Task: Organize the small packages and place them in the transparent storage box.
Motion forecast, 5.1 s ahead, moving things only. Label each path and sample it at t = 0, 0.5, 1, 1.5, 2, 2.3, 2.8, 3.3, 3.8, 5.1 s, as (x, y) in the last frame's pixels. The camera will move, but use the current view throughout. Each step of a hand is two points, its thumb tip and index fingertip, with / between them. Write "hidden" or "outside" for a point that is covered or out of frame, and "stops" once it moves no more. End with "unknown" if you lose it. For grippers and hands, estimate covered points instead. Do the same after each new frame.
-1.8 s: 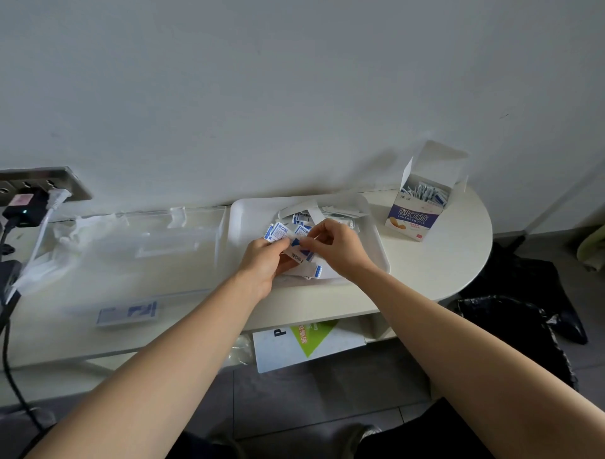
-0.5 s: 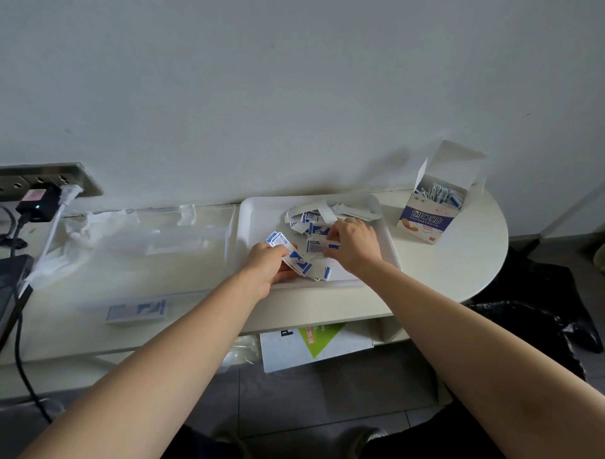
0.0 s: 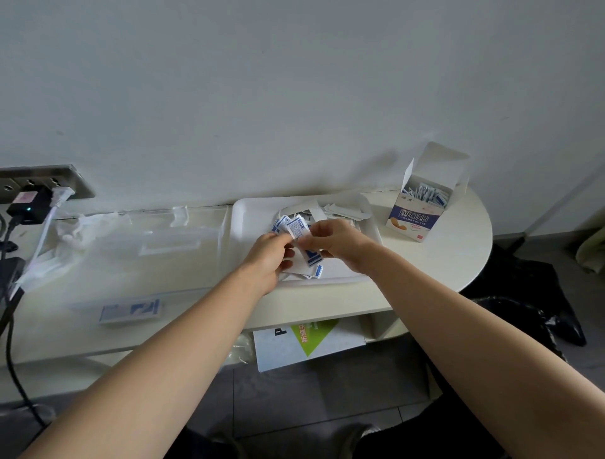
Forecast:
stack of blue-white bandage packets: (301, 238) (319, 248) (327, 251) (319, 231) (178, 227) (132, 265) (135, 307) (125, 313) stops
left hand: (289, 241)/(299, 236) (312, 251)/(311, 241) (316, 253)/(323, 244) (303, 226)/(314, 225) (158, 220)/(163, 221) (69, 247)/(65, 248) (81, 275)/(80, 261) (78, 277)/(77, 264) (195, 232)/(208, 226) (287, 262)/(276, 242)
right hand: (295, 244)/(305, 245) (323, 252)/(326, 244) (336, 260)/(336, 252) (330, 237)/(332, 233) (200, 221)/(194, 218) (155, 257)/(154, 255) (144, 288)/(151, 287) (123, 295)/(128, 292) (270, 241)/(267, 238) (314, 247)/(314, 243)

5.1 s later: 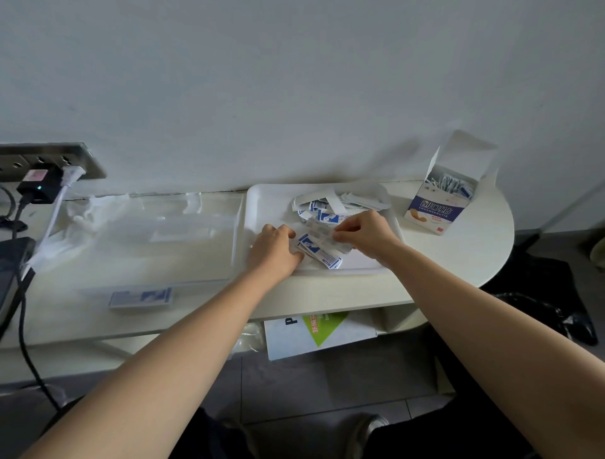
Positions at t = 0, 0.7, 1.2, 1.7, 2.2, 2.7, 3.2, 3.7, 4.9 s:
stack of blue-white bandage packets: (319, 252) (321, 252) (314, 248) (326, 223) (342, 215) (337, 232) (329, 247) (331, 252) (177, 236)
left hand: (303, 251)/(292, 231) (308, 251)/(313, 232) (309, 255)/(308, 232) (306, 222)/(312, 213) (323, 216)/(326, 211) (312, 232)/(323, 225) (319, 248)/(320, 246) (316, 250)/(322, 247) (170, 230)/(160, 234)
right hand: (331, 236)/(332, 233) (351, 235)/(357, 229) (323, 261)/(331, 242) (354, 225)/(361, 223) (361, 223)/(367, 221) (344, 243)/(346, 230) (335, 255)/(341, 244) (349, 258)/(347, 255) (202, 226)/(199, 223)

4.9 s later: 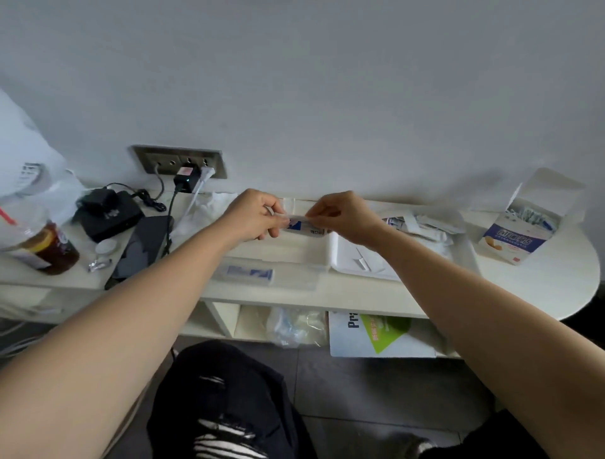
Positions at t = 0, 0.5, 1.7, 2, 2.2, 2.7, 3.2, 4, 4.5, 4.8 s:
stack of blue-white bandage packets: (301, 224) (248, 266) (251, 274) stops
stack of pale white bandage packets: hidden hidden hidden hidden hidden (378, 264) (377, 258) (389, 241) (399, 235) (423, 232)
left hand: (290, 221)/(283, 222) (227, 238)/(226, 234) (224, 236)/(219, 230) (277, 200)/(278, 194) (358, 228)/(368, 224) (365, 257)/(377, 246) (362, 249)/(373, 247) (382, 234)/(385, 239) (375, 222)/(380, 223) (411, 234)/(411, 231)
right hand: (312, 222)/(310, 219) (260, 259)/(257, 255) (266, 256)/(274, 256) (345, 209)/(335, 213) (394, 249)/(387, 249) (410, 259)/(402, 255) (378, 269)/(386, 253) (397, 246)/(399, 253) (423, 226)/(431, 231) (427, 237)/(427, 232)

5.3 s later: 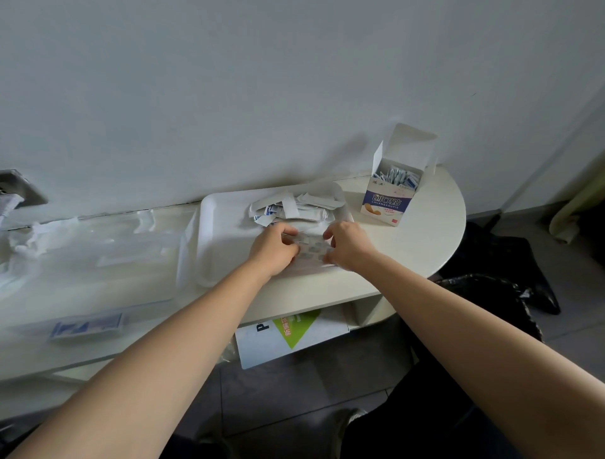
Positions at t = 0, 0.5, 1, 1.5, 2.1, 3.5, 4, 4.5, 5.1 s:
stack of pale white bandage packets: (312, 247) (302, 244) (291, 251) (290, 246) (152, 237) (147, 323) stops
left hand: (295, 247)/(299, 233) (300, 254)/(301, 232) (279, 253)/(290, 246) (277, 247)/(284, 248) (140, 230)/(156, 230) (103, 288)/(108, 294) (244, 226)/(253, 226) (273, 235)/(270, 218) (274, 245)/(271, 231)
right hand: (323, 256)/(325, 235) (315, 245)/(314, 239) (303, 260)/(303, 248) (307, 252)/(308, 251) (175, 227)/(174, 222) (139, 251)/(136, 256) (304, 231)/(301, 202) (298, 230)/(297, 215) (293, 248)/(295, 224)

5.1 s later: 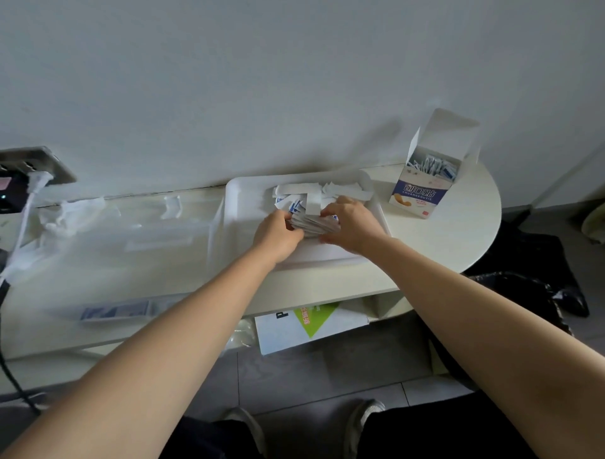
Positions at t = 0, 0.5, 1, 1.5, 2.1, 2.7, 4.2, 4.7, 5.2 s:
bunch of blue-white bandage packets: (314, 224) (316, 206) (299, 215) (295, 218) (304, 215) (289, 219) (294, 208) (290, 246) (292, 249)
left hand: (300, 233)/(296, 219) (298, 226)/(289, 211) (313, 210)/(313, 216) (305, 211)/(305, 211) (306, 212)/(308, 209) (290, 214)/(300, 213) (282, 215)/(287, 216) (273, 247)/(278, 230) (278, 250)/(287, 244)
right hand: (318, 237)/(321, 212) (326, 201)/(338, 223) (315, 225)/(304, 232) (304, 227)/(297, 231) (314, 228)/(309, 223) (335, 212)/(347, 192) (309, 217)/(304, 226) (304, 242)/(300, 238) (306, 249)/(305, 245)

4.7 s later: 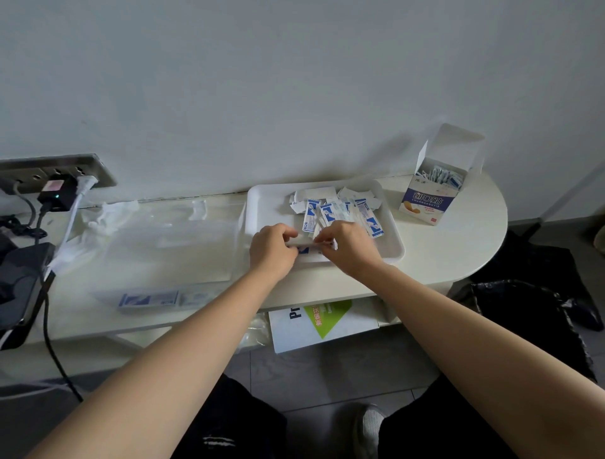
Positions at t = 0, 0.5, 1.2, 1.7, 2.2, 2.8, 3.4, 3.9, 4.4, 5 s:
bunch of blue-white bandage packets: (306, 246) (308, 249) (192, 229) (155, 275) (155, 286) stops
left hand: (291, 247)/(295, 232) (295, 250)/(303, 245) (173, 221)/(173, 217) (110, 259)/(104, 254) (108, 265)/(102, 261) (209, 207)/(216, 208) (315, 230)/(314, 220) (320, 234)/(299, 221) (316, 228)/(312, 232) (317, 239)/(316, 231)
right hand: (319, 243)/(315, 239) (321, 250)/(320, 246) (216, 225)/(209, 217) (176, 266)/(171, 263) (177, 273)/(174, 270) (271, 211)/(263, 216) (330, 227)/(341, 226) (326, 229)/(333, 238) (344, 217)/(344, 224) (318, 227)/(320, 228)

